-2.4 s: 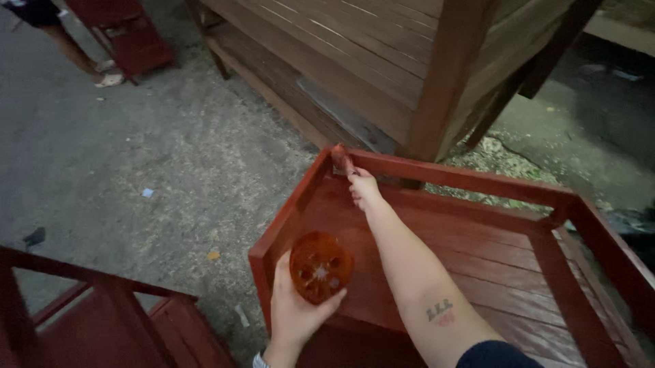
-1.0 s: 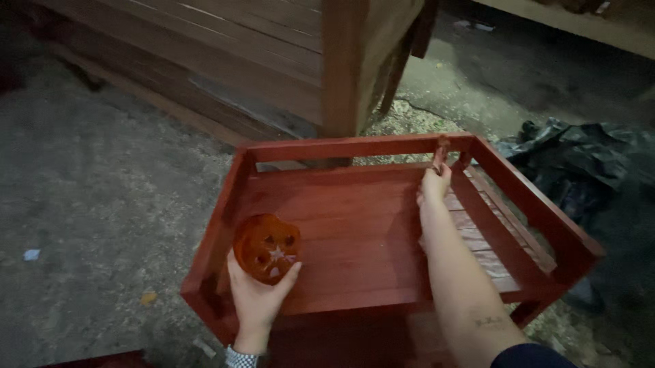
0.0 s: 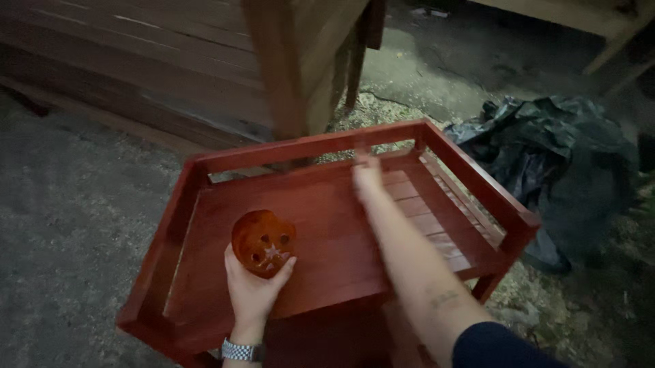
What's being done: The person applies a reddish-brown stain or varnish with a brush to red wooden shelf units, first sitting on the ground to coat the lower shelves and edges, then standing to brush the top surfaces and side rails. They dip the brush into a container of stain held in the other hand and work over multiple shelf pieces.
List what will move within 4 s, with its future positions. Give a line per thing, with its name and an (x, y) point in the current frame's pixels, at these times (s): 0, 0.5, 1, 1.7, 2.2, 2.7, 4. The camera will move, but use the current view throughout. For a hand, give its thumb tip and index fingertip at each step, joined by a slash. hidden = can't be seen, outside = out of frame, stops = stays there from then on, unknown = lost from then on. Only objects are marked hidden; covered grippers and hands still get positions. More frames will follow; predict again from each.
cut plastic bottle stain cup: (264, 243) (239, 262) (222, 274) (214, 283) (199, 307) (196, 317) (227, 297)
paintbrush with orange and black handle: (362, 151) (413, 162) (299, 204) (389, 177) (318, 218) (288, 224) (481, 214)
left hand: (292, 259)/(240, 232) (276, 272)/(220, 250) (258, 282)/(204, 263) (247, 292)/(196, 273) (235, 318)/(185, 297) (234, 326)/(182, 306) (264, 312)/(210, 287)
right hand: (360, 160)/(362, 155) (414, 165)/(416, 166) (314, 211)/(303, 204) (401, 172)/(403, 169) (299, 194)/(301, 200) (296, 198)/(291, 209) (461, 203)/(460, 212)

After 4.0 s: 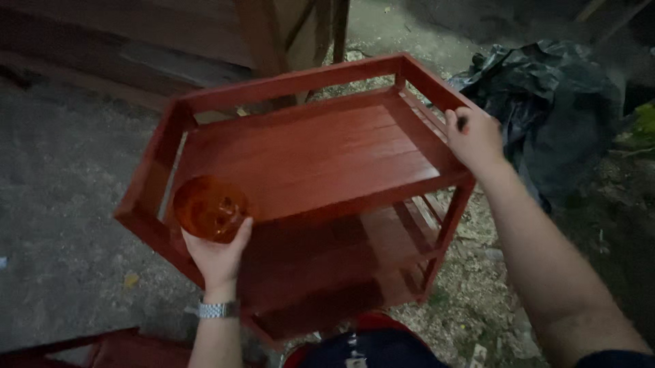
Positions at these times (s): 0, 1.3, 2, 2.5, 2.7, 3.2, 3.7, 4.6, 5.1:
cut plastic bottle stain cup: (212, 208) (236, 358) outside outside outside outside outside outside outside
paintbrush with orange and black handle: (458, 125) (360, 221) (415, 213) (477, 288) (486, 316) (501, 333) outside outside outside
left hand: (249, 221)/(194, 199) (273, 366)/(216, 348) outside outside/(248, 362) outside/(274, 355) outside outside outside outside
right hand: (438, 114)/(439, 126) (348, 232)/(350, 228) (422, 221)/(420, 221) (505, 297)/(496, 288) (519, 328)/(504, 316) (547, 353)/(525, 335) outside outside outside

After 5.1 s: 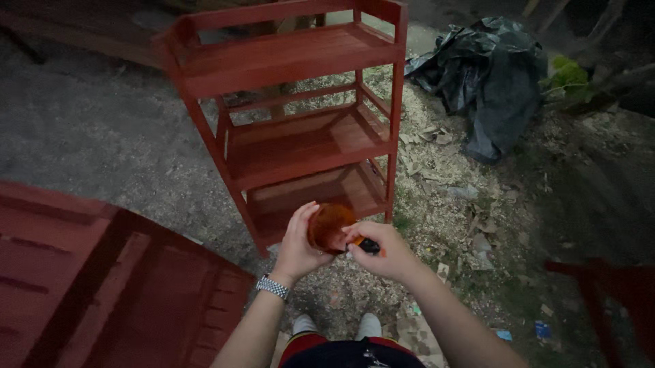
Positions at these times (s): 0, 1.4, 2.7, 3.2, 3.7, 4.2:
cut plastic bottle stain cup: (332, 227) (333, 213) (349, 193) (372, 200) (356, 222) (361, 220)
paintbrush with orange and black handle: (352, 240) (350, 220) (379, 214) (410, 191) (390, 187) (398, 181)
left hand: (334, 253)/(317, 205) (333, 236)/(328, 192) (359, 211)/(338, 180) (383, 211)/(357, 194) (370, 232)/(342, 217) (372, 228)/(346, 213)
right hand: (353, 250)/(350, 242) (350, 231)/(349, 222) (393, 224)/(390, 224) (415, 200)/(416, 195) (392, 203)/(390, 184) (402, 192)/(397, 176)

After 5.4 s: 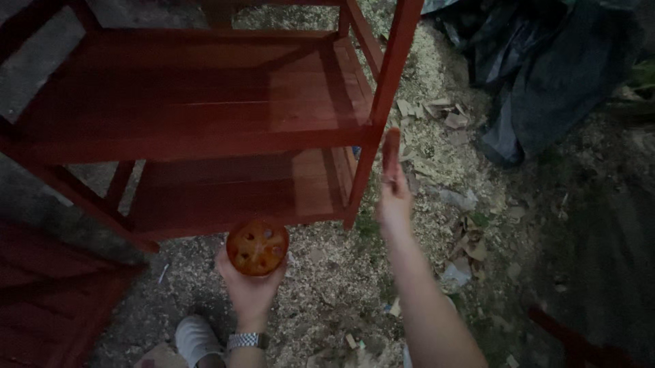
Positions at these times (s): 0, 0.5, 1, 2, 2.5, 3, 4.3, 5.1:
cut plastic bottle stain cup: (257, 246) (221, 248) (193, 260) (117, 283) (58, 292) outside outside outside
paintbrush with orange and black handle: (392, 166) (341, 159) (251, 169) (220, 145) (170, 168) (209, 147) (71, 230) (2, 221)
left hand: (286, 259)/(233, 239) (257, 256)/(198, 242) (235, 264)/(168, 257) (164, 278)/(89, 288) (105, 282)/(18, 295) (38, 286)/outside (12, 244)/outside outside
right hand: (378, 177)/(384, 163) (341, 165)/(341, 160) (267, 184)/(268, 170) (226, 171)/(228, 162) (160, 167)/(161, 153) (205, 166)/(213, 144) (111, 272)/(84, 211) (21, 264)/outside

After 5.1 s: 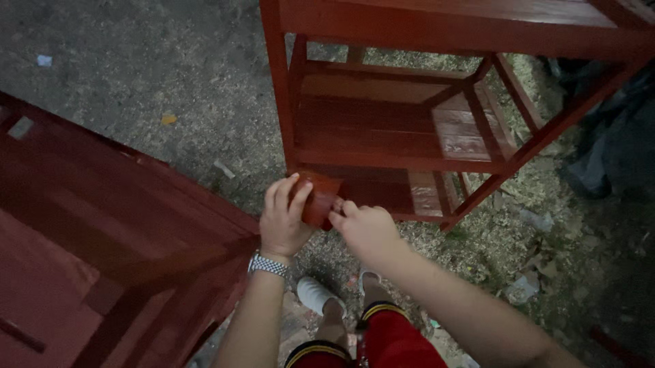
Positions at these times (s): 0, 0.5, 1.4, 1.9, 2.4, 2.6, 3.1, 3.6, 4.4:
cut plastic bottle stain cup: (316, 199) (295, 199) (281, 235) (271, 236) (270, 235) (267, 240) (278, 234) (301, 223) (351, 208)
paintbrush with orange and black handle: (337, 205) (334, 208) (383, 194) (312, 192) (392, 190) (315, 184) (457, 190) (362, 187) (393, 192)
left hand: (312, 216)/(305, 183) (309, 220)/(277, 183) (302, 251)/(253, 228) (302, 247)/(249, 228) (284, 244)/(252, 228) (263, 250)/(254, 230) (291, 246)/(260, 225) (297, 225)/(289, 213) (376, 224)/(336, 194)
right hand: (348, 230)/(332, 214) (354, 225)/(341, 203) (376, 195)/(381, 183) (308, 200)/(311, 187) (379, 202)/(389, 189) (314, 190)/(316, 172) (445, 194)/(442, 188) (366, 207)/(372, 193) (402, 213)/(404, 201)

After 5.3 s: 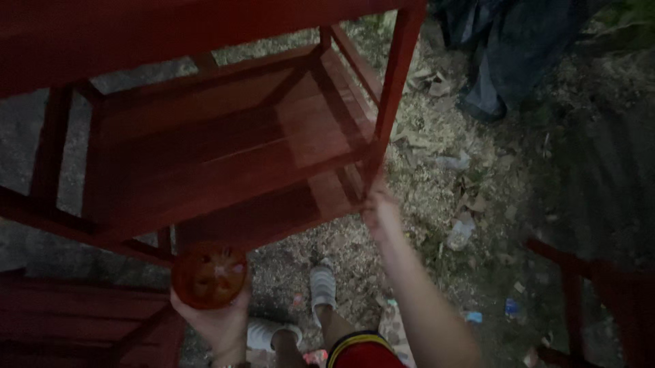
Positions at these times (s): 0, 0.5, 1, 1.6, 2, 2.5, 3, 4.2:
cut plastic bottle stain cup: (210, 275) (218, 264) (199, 256) (186, 204) (199, 199) (201, 190) (197, 197) (184, 196)
paintbrush with orange and black handle: (376, 184) (360, 157) (354, 134) (339, 148) (347, 145) (353, 138) (361, 117) (349, 151)
left hand: (251, 280)/(184, 272) (259, 270)/(188, 256) (161, 259)/(187, 243) (221, 225)/(154, 183) (232, 219)/(171, 178) (235, 211)/(177, 166) (230, 217)/(170, 175) (218, 217)/(158, 174)
right hand: (369, 193)/(367, 189) (372, 152)/(360, 157) (363, 129)/(357, 125) (351, 155)/(352, 147) (351, 157)/(342, 151) (354, 148)/(355, 137) (359, 124)/(372, 113) (378, 153)/(369, 152)

